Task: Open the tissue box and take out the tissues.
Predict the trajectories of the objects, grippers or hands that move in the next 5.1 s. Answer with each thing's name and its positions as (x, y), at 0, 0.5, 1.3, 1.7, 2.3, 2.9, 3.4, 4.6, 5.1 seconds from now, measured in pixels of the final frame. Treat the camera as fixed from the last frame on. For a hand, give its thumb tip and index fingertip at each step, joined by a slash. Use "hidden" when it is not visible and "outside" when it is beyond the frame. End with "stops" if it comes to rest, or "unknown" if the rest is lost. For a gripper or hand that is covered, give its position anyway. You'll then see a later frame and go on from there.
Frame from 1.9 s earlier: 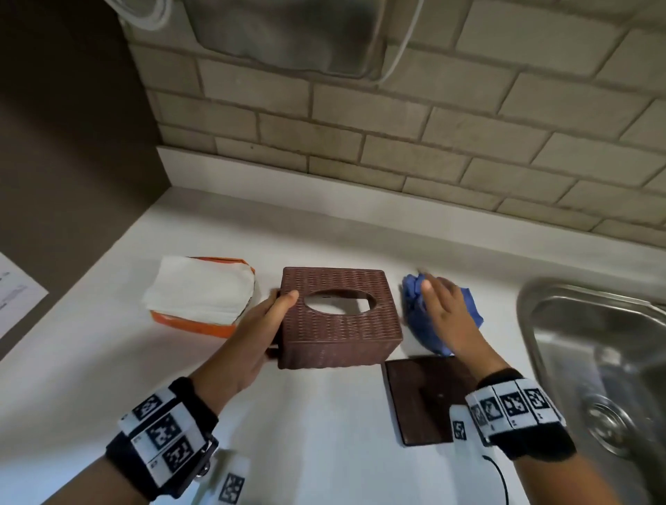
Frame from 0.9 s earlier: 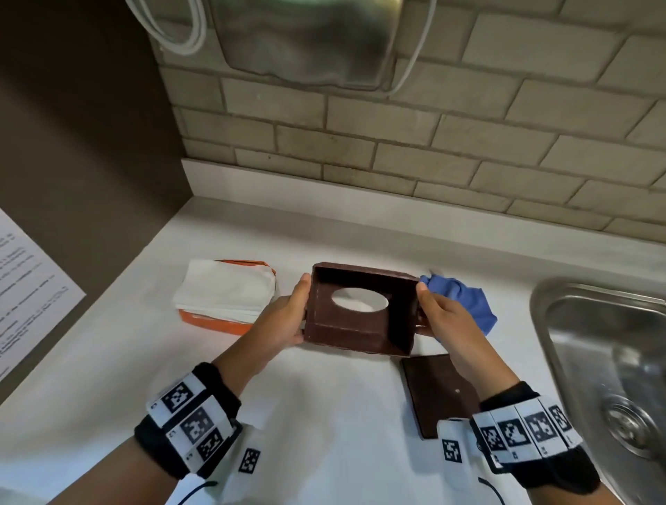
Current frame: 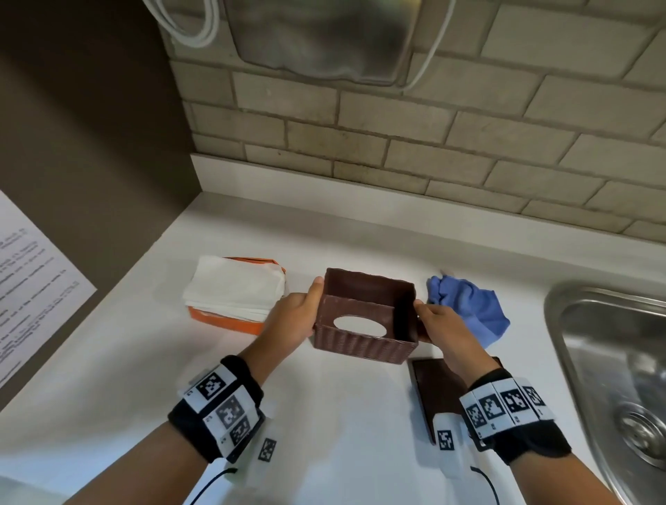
stack of white tissues: (235, 287) (235, 287) (245, 285) (240, 289) (227, 291) (224, 285) (204, 244) (377, 290) (367, 306)
left hand: (322, 274)/(333, 307) (255, 285)/(267, 289) (232, 278)/(210, 275) (231, 278)/(205, 274) (218, 275)/(198, 272) (204, 271)/(205, 272) (162, 247)/(180, 246) (333, 283)/(333, 271) (339, 297)/(341, 285)
right hand: (412, 300)/(404, 320) (415, 292)/(423, 287) (259, 289)/(271, 307) (244, 297)/(262, 307) (233, 282)/(254, 288) (274, 253)/(274, 282) (291, 237)/(277, 260) (401, 287)/(427, 261) (390, 303)/(407, 291)

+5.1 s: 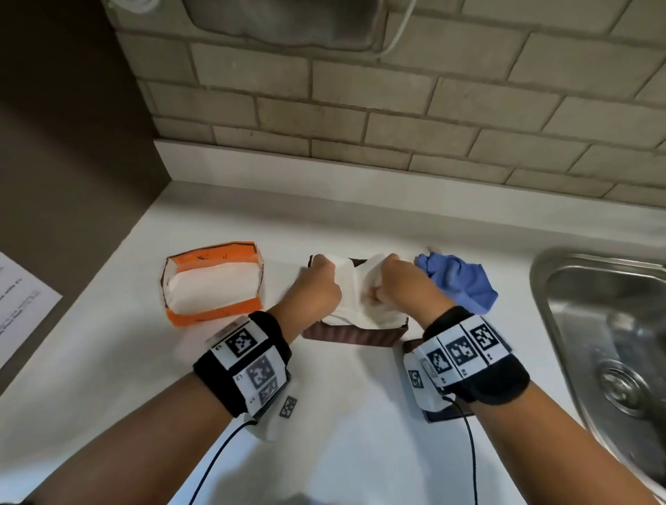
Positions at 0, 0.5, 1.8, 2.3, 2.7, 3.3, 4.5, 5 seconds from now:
stack of white tissues: (212, 287) (212, 287) (212, 287) (215, 286) (214, 287) (204, 275) (221, 231) (363, 273)
orange tissue wrapper: (212, 283) (212, 283) (212, 283) (212, 283) (204, 313) (216, 331) stops
left hand: (325, 284)/(327, 272) (337, 292)/(339, 277) (222, 288)/(207, 277) (229, 296)/(217, 276) (215, 315)/(217, 283) (199, 297)/(211, 269) (188, 208)/(159, 188) (321, 266)/(323, 251)
right hand: (379, 287)/(395, 272) (376, 293)/(387, 273) (221, 317)/(222, 308) (252, 288)/(246, 277) (232, 301)/(254, 275) (212, 297)/(250, 252) (245, 221)/(258, 217) (390, 270)/(399, 265)

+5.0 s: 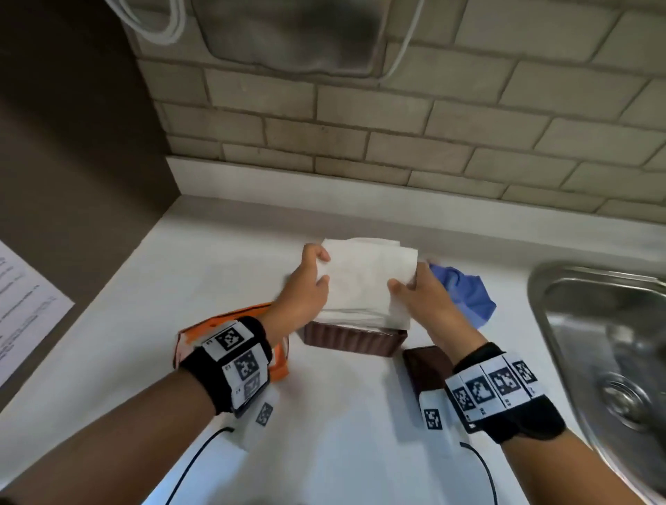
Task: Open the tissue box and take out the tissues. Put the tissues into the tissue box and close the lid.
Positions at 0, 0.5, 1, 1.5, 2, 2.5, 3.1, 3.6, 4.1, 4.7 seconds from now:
flat brown box lid: (428, 370) (428, 370) (428, 370) (428, 370) (428, 370) (428, 370) (428, 370) (458, 391) (464, 441) (312, 281)
stack of white tissues: (364, 281) (359, 299) (357, 300) (358, 300) (361, 301) (359, 301) (359, 311) stops
left hand: (323, 275)/(326, 260) (322, 290)/(333, 277) (324, 287)/(324, 277) (342, 309)/(350, 285) (337, 311)/(349, 283) (329, 311)/(339, 281) (349, 319)/(357, 297) (345, 366)/(366, 348) (350, 382)/(362, 371) (271, 282)/(275, 291)
right hand: (390, 279)/(399, 275) (383, 298)/(397, 291) (375, 299)/(382, 279) (387, 309)/(366, 283) (387, 308)/(374, 279) (379, 320)/(377, 300) (484, 345)/(496, 327) (494, 381)/(497, 405) (533, 443)/(513, 433) (365, 272)/(365, 284)

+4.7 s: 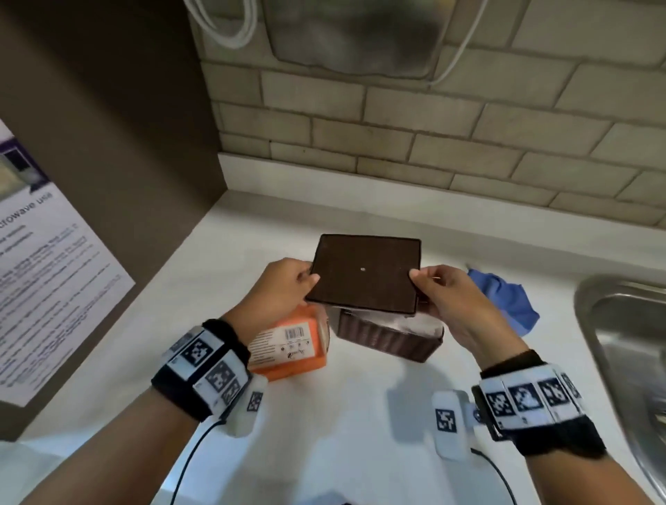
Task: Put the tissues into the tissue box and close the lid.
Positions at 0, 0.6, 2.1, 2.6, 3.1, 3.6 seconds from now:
brown woven tissue box: (386, 331) (386, 331) (395, 332) (397, 325) (413, 294) (406, 307)
flat brown box lid: (365, 272) (398, 288) (409, 292) (411, 289) (424, 312) hidden
left hand: (316, 273)/(318, 283) (351, 284)/(349, 285) (360, 303)/(362, 268) (370, 248)/(360, 287) (354, 252)/(365, 274) (341, 283)/(367, 280)
right hand: (409, 270)/(408, 281) (439, 296)/(441, 311) (437, 302)/(442, 272) (452, 278)/(429, 316) (472, 280)/(450, 288) (453, 335)/(456, 318)

